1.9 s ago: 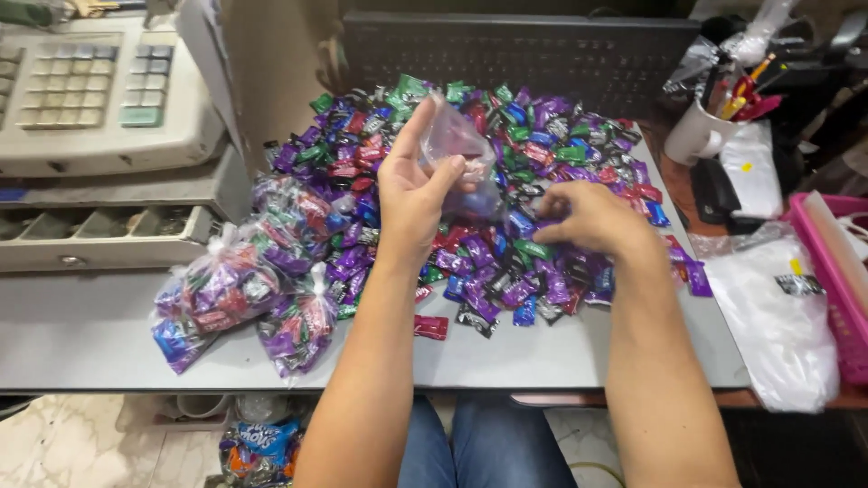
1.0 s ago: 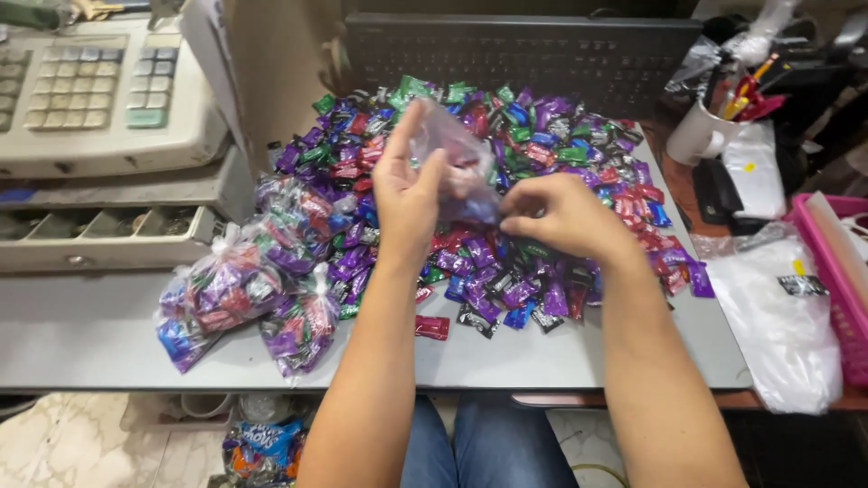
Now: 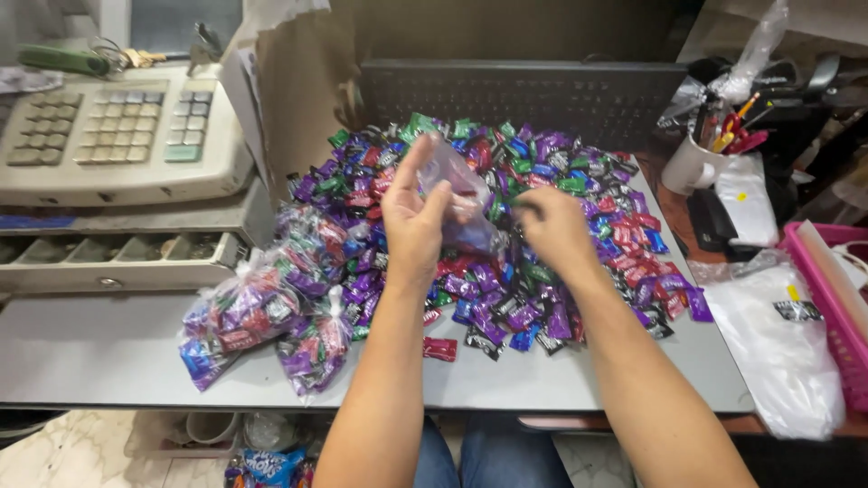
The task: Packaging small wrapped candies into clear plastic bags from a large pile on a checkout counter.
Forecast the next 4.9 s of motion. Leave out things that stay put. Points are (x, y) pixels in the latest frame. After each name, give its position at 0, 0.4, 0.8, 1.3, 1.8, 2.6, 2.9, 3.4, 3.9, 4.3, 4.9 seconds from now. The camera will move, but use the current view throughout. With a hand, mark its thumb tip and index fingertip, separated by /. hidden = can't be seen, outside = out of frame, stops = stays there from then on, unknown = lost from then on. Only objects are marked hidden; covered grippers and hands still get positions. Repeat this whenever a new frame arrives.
clear plastic bag of candies: (458, 201) (487, 229) (497, 233) (489, 215) (441, 188) (451, 188) (450, 188) (494, 243) (504, 240) (509, 249) (501, 252)
green wrapped candy: (518, 207) (496, 198) hidden hidden hidden hidden hidden hidden hidden hidden hidden
left hand: (446, 188)/(421, 136) (479, 208)/(490, 169) (481, 207)/(493, 188) (470, 183)/(528, 226) (487, 209)/(474, 179) (487, 198)/(477, 185) (495, 204)/(485, 202) (470, 208)/(486, 202) (492, 208)/(509, 202) (493, 212)/(511, 201) (494, 219)/(490, 221)
right hand: (522, 213)/(513, 205) (498, 214)/(488, 214) (489, 238)/(498, 184) (501, 225)/(502, 238) (479, 236)/(486, 253) (506, 207)/(502, 197) (497, 220)/(491, 219) (493, 210)/(486, 215) (504, 207)/(515, 194) (504, 212)/(534, 196) (503, 217)/(512, 210)

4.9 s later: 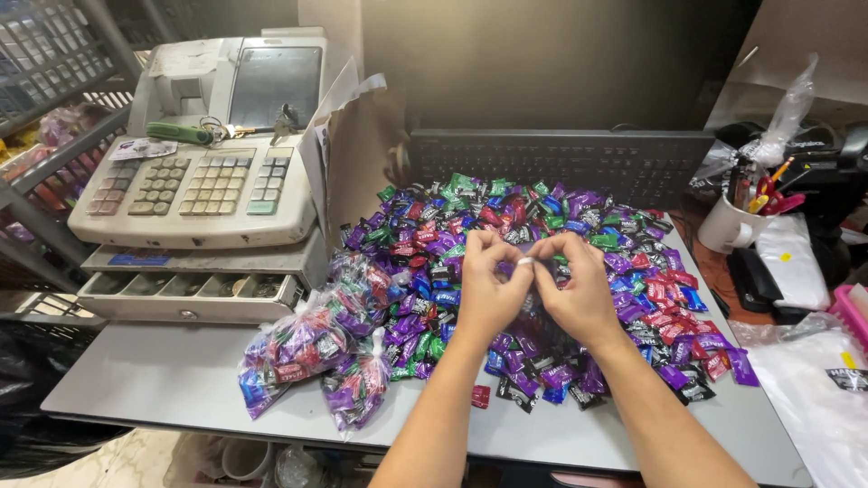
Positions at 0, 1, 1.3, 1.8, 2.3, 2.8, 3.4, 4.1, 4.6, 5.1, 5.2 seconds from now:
clear plastic bag of candies: (532, 298) (553, 299) (545, 277) (500, 263) (499, 261) (523, 255) (329, 273) stops
left hand: (525, 267)/(522, 268) (555, 287)/(556, 283) (542, 262)/(544, 261) (497, 238)/(509, 246) (494, 238)/(503, 251) (531, 281)/(506, 250) (351, 296)/(343, 276) (589, 355)/(592, 351) outside/(813, 485) outside/(811, 423) outside/(808, 421)
right hand: (534, 266)/(542, 259) (583, 239)/(575, 249) (564, 240)/(561, 234) (493, 289)/(502, 243) (496, 283)/(507, 254) (558, 236)/(552, 228) (504, 272)/(494, 261) (576, 271)/(574, 260) outside/(831, 459) (817, 460)/(820, 452) (817, 463)/(815, 453)

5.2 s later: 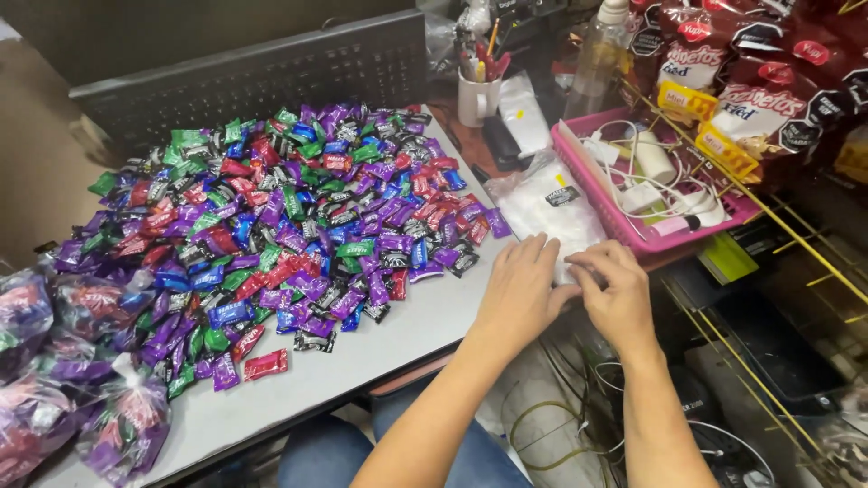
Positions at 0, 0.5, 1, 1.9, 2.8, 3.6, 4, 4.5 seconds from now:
clear plastic bag: hidden hidden hidden hidden (648, 271) (326, 193) (287, 208) (299, 217)
pack of empty plastic bags: (551, 214) (551, 217) (563, 230) (567, 241) stops
left hand: (579, 289)/(557, 241) (577, 296)/(558, 249) (562, 284)/(562, 272) (554, 284)/(549, 282) (556, 308)/(544, 261) (259, 209)/(246, 193) (235, 195)/(164, 197) (289, 212)/(265, 234)
right hand: (571, 268)/(567, 262) (572, 278)/(573, 261) (576, 298)/(603, 290) (599, 284)/(590, 283) (736, 294)/(744, 301) (364, 145)/(373, 117) (319, 175)/(337, 129) (322, 204)/(318, 166)

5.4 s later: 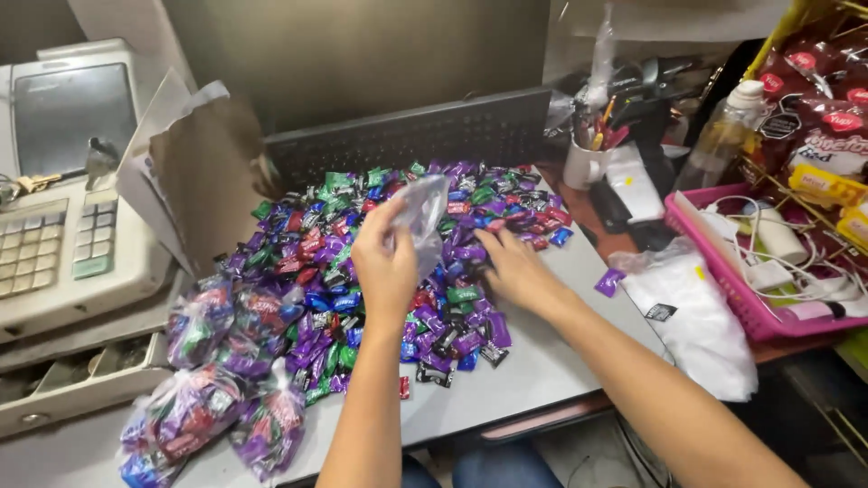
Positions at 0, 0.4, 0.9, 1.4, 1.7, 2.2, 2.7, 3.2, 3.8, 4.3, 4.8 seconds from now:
clear plastic bag: (420, 224) (422, 228) (427, 233) (446, 236) (445, 233) (450, 236) (448, 237) (446, 242) (427, 241) (446, 243) (428, 244)
purple wrapped candy: (610, 282) (610, 282) (610, 282) (568, 267) (540, 258) hidden hidden hidden hidden hidden hidden
blue wrapped candy: hidden hidden hidden hidden hidden hidden hidden hidden hidden (447, 241) (427, 238)
left hand: (401, 230)/(410, 200) (414, 233)/(412, 205) (463, 255)/(454, 216) (451, 249)/(426, 197) (447, 249)/(424, 196) (452, 253)/(430, 196) (445, 249)/(426, 197) (459, 254)/(440, 202) (413, 233)/(395, 199) (456, 251)/(425, 196) (429, 242)/(394, 199)
right hand: (490, 275)/(476, 234) (507, 228)/(492, 216) (450, 241)/(458, 208) (595, 300)/(572, 278) (549, 269)/(531, 251) (542, 197)/(551, 167) (546, 218)/(521, 197) (496, 196)/(501, 151) (561, 250)/(557, 233) (498, 193)/(501, 172) (551, 236)/(546, 221)

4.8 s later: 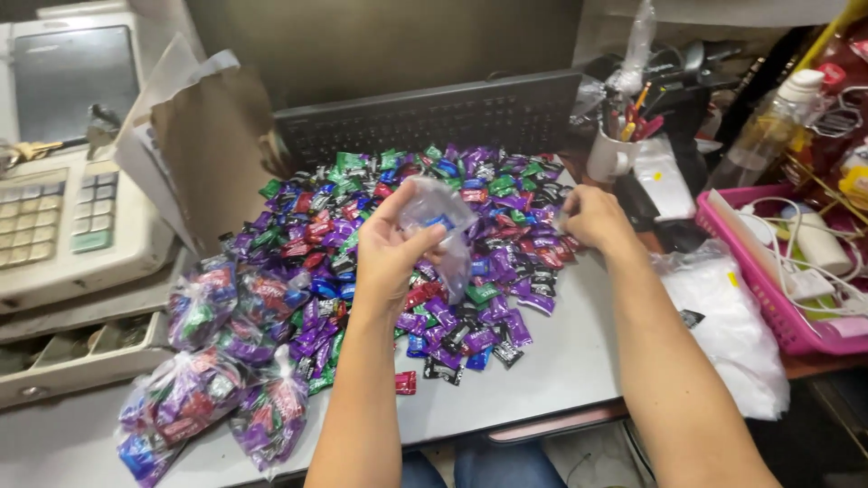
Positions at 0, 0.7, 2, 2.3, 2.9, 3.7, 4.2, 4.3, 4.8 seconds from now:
clear plastic bag: (439, 230) (451, 226) (445, 223) (448, 225) (455, 221) (454, 223) (459, 221) (464, 222) (457, 226)
green wrapped candy: hidden hidden hidden hidden hidden hidden (533, 163) (506, 180) hidden
left hand: (441, 228)/(405, 181) (458, 239)/(428, 172) (453, 232)/(414, 171) (452, 233)/(415, 171) (455, 235)/(422, 167) (456, 239)/(424, 173) (459, 232)/(437, 170) (460, 237)/(435, 176) (458, 239)/(430, 175)
right hand: (568, 228)/(563, 212) (517, 170)/(510, 154) (504, 222)/(513, 199) (528, 189)/(521, 172) (517, 195)/(519, 173) (530, 249)/(524, 233) (540, 167)/(562, 162) (510, 183)/(534, 183) (503, 234)/(493, 214)

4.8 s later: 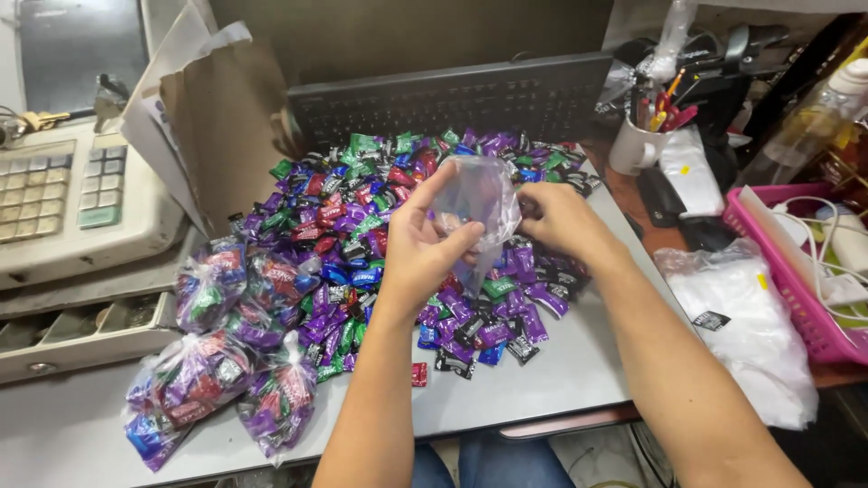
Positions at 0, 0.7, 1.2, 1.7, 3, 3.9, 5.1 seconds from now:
clear plastic bag: (477, 217) (481, 217) (477, 216) (477, 217) (488, 219) (500, 223) (486, 220)
left hand: (478, 230)/(451, 162) (483, 228)/(454, 150) (479, 227)/(450, 155) (478, 230)/(452, 161) (482, 236)/(459, 170) (497, 239)/(484, 171) (492, 236)/(473, 169)
right hand: (521, 226)/(511, 204) (574, 160)/(584, 137) (574, 224)/(572, 209) (577, 214)/(571, 205) (586, 245)/(580, 232) (613, 141)/(609, 126) (507, 188)/(542, 155)

